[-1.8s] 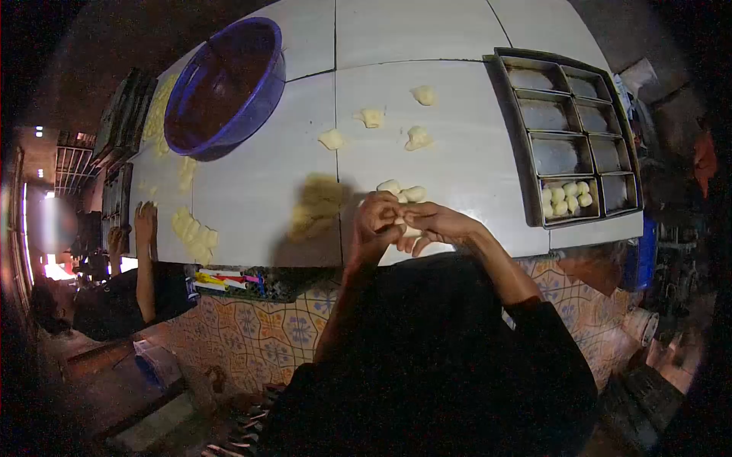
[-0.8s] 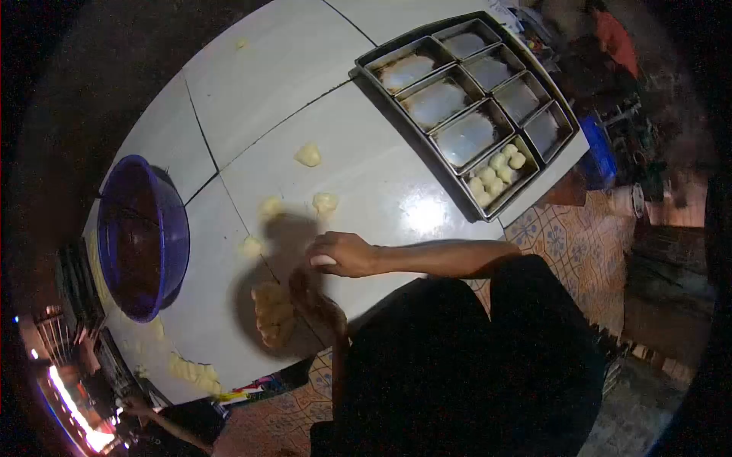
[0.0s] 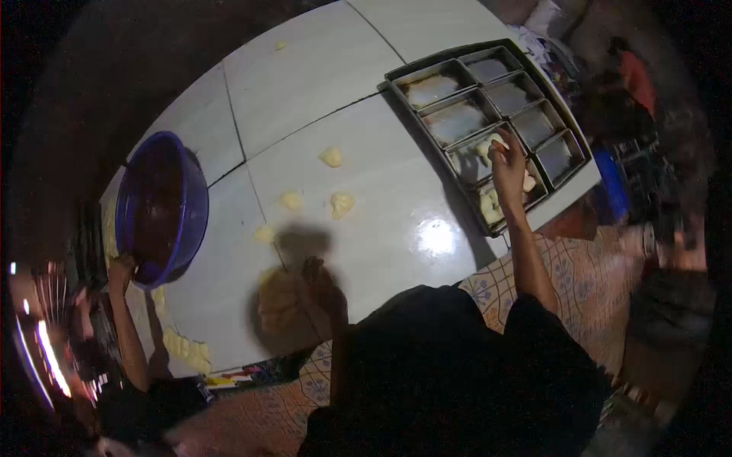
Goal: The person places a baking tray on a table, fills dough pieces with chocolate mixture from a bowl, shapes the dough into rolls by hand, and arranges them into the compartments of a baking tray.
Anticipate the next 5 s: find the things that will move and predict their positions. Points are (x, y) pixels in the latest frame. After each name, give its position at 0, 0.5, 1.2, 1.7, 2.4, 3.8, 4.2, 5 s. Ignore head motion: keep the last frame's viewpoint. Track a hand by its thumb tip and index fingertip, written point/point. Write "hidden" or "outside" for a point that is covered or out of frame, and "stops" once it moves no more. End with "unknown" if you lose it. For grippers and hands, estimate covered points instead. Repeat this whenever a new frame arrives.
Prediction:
small dough piece: (341, 205) (333, 232) (337, 259) (172, 202) (311, 232) (348, 252) stops
small dough piece: (332, 157) (332, 157) (332, 157) (332, 157) (332, 157) (332, 157) (320, 183) (308, 234)
left hand: (318, 271)/(313, 261) (318, 282)/(316, 272) (289, 285)/(324, 261) (147, 182)/(166, 191) (248, 243)/(296, 221) (301, 273)/(298, 266) (311, 269)/(309, 260) (228, 275)/(279, 232)
right hand: (491, 148)/(494, 130) (332, 246)/(327, 233) (322, 288)/(306, 253) (322, 243)/(311, 210) (324, 229)/(316, 231) (338, 236)/(330, 203) (315, 194)/(313, 183) (330, 267)/(308, 217)

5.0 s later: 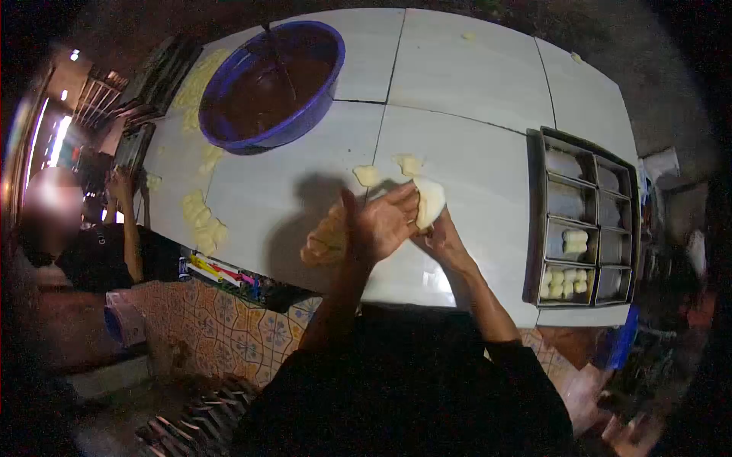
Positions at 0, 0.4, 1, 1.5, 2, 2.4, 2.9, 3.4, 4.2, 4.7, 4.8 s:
small dough piece: (428, 202) (293, 104) (420, 201) (435, 233) (433, 254) (431, 227) stops
small dough piece: (408, 165) (408, 165) (408, 165) (408, 165) (408, 165) (408, 165) (402, 176) (421, 223) (307, 99) (371, 145) (410, 194)
left hand: (342, 184)/(417, 183) (298, 56)/(300, 79) (390, 161)/(423, 176) (430, 238)/(429, 227) (431, 261)/(428, 247) (382, 225)/(387, 222) (390, 222)/(387, 210) (418, 222)/(416, 222) (308, 67)/(305, 77) (320, 104)/(370, 128) (357, 154)/(398, 171)
right hand: (439, 242)/(431, 189) (453, 207)/(447, 185) (433, 196)/(422, 193) (448, 233)/(450, 223) (435, 248)/(434, 222) (436, 234)/(428, 216) (403, 181)/(396, 171) (431, 211)/(423, 204) (417, 222)/(428, 173) (429, 190)/(418, 173) (424, 198)/(408, 195)

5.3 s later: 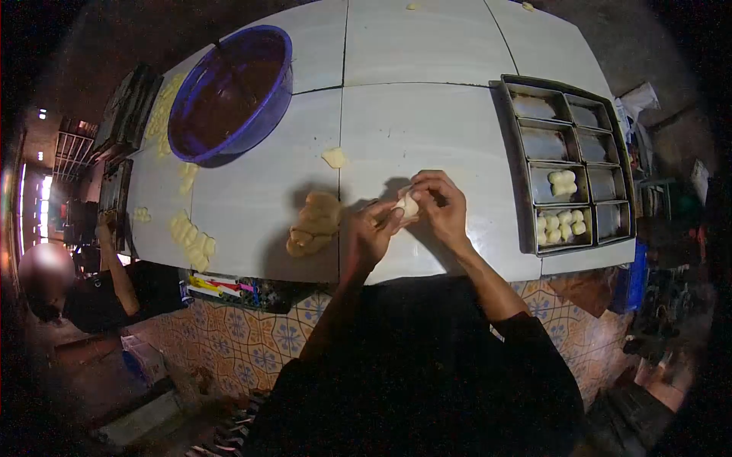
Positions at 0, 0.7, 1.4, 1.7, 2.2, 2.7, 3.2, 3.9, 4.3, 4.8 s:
small dough piece: (407, 206) (430, 209) (435, 196) (435, 196) (435, 196) (435, 196) (435, 196) (435, 196) (435, 196) hidden
small dough piece: (334, 158) (334, 158) (336, 167) (375, 182) (350, 123) (273, 85) (370, 148) (412, 202) (421, 242) hidden
left hand: (399, 209)/(399, 202) (395, 213)/(395, 201) (335, 210)/(331, 201) (378, 190)/(374, 181) (274, 132)/(338, 110) (258, 64)/(276, 86) (316, 106)/(370, 129) (406, 198)/(410, 200) (412, 243)/(398, 198) (405, 199)/(393, 169)
right hand: (412, 195)/(410, 187) (427, 221)/(425, 186) (331, 174)/(327, 160) (382, 179)/(380, 166) (399, 176)/(398, 131) (384, 170)/(401, 130) (386, 152)/(372, 149) (414, 205)/(408, 195) (420, 241)/(405, 223) (432, 192)/(420, 172)

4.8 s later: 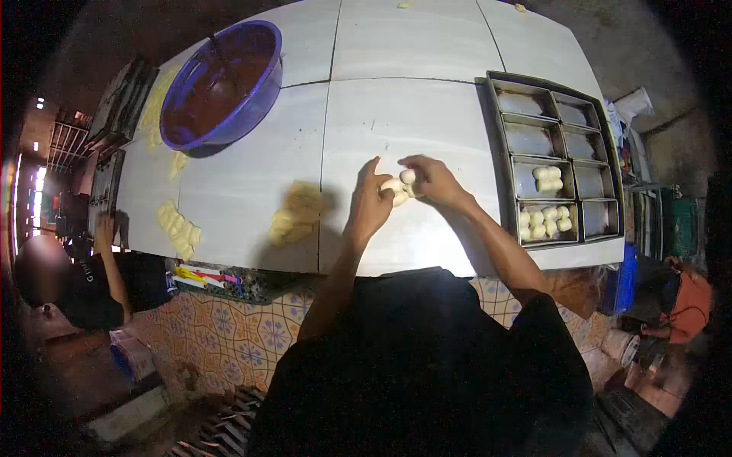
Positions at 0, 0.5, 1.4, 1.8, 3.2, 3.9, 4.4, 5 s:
cluster of dough rolls: (399, 187) (391, 184) (527, 184) stops
small dough piece: hidden hidden hidden hidden hidden hidden (325, 209) (361, 183)
left hand: (387, 189)/(376, 160) (366, 217)/(359, 193) (377, 206)/(370, 189) (378, 204)/(371, 190) (303, 222)/(284, 209) (331, 206)/(313, 186) (309, 235)/(289, 218) (298, 231)/(271, 222)
right hand: (414, 183)/(402, 164) (386, 196)/(384, 183) (540, 169)/(536, 161) (552, 186)/(547, 174) (307, 195)/(293, 182) (436, 170)/(437, 151) (319, 214)/(316, 204) (332, 176)/(332, 160)

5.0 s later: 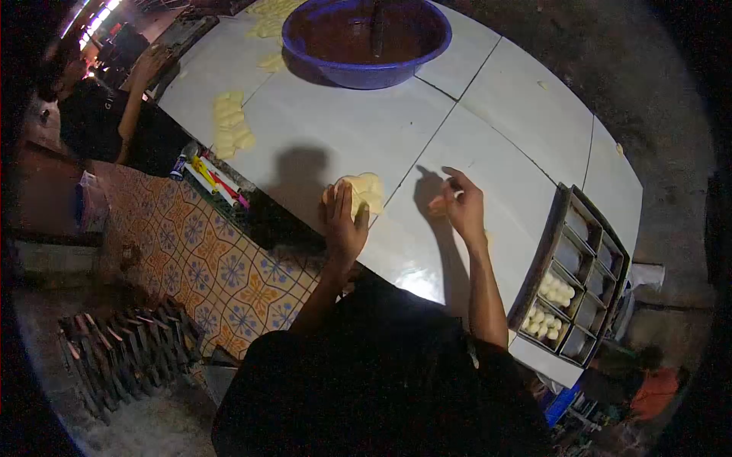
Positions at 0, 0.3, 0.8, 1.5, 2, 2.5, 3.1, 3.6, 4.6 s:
large lump of dough: (360, 194) (350, 199) (362, 199) (358, 205) (350, 201) (346, 201) (353, 207) (353, 206) (452, 215)
small dough piece: hidden (380, 195) (470, 177) (458, 172) stops
small dough piece: hidden hidden hidden (535, 181) (509, 185) stops
small dough piece: hidden hidden hidden hidden hidden hidden (394, 197) (503, 224) (503, 224)
left hand: (366, 208)/(349, 184) (367, 209)/(343, 184) (375, 211)/(352, 185) (375, 213)/(353, 185) (343, 209)/(331, 190) (348, 205)/(331, 191) (360, 210)/(334, 192) (343, 208)/(337, 193) (445, 216)/(442, 210)
right hand: (438, 186)/(441, 172) (381, 200)/(378, 187) (500, 189)/(504, 175) (535, 178)/(539, 164) (387, 221)/(382, 204) (504, 205)/(513, 195) (400, 195)/(401, 186) (406, 217)/(406, 199) (477, 206)/(465, 196)

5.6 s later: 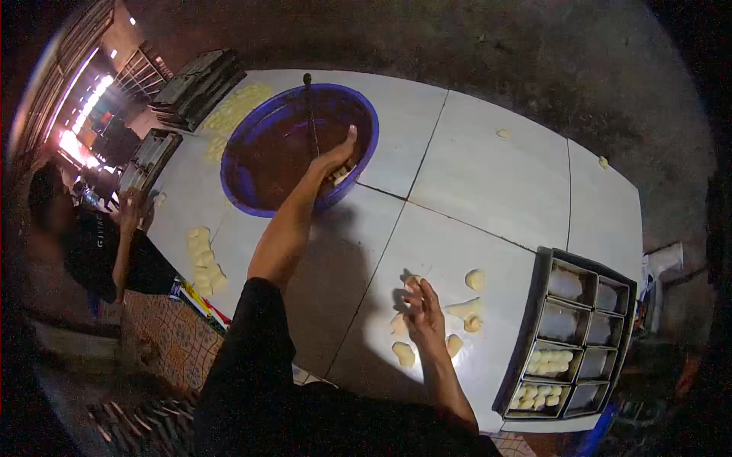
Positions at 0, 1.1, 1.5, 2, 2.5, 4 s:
large lump of dough: (342, 173) (433, 400) (444, 399) stops
small dough piece: (453, 345) (453, 345) (453, 345) (434, 347) (418, 363) (413, 337)
left hand: (355, 130)/(352, 153) (426, 381)/(425, 375) (414, 381)/(419, 376) (401, 368)/(407, 355) (409, 363)/(418, 357) (419, 362)/(421, 334)
right hand: (416, 314)/(425, 279) (435, 391)/(436, 378) (433, 397)/(441, 371) (429, 364)/(434, 354) (407, 373)/(411, 350) (415, 367)/(421, 348)

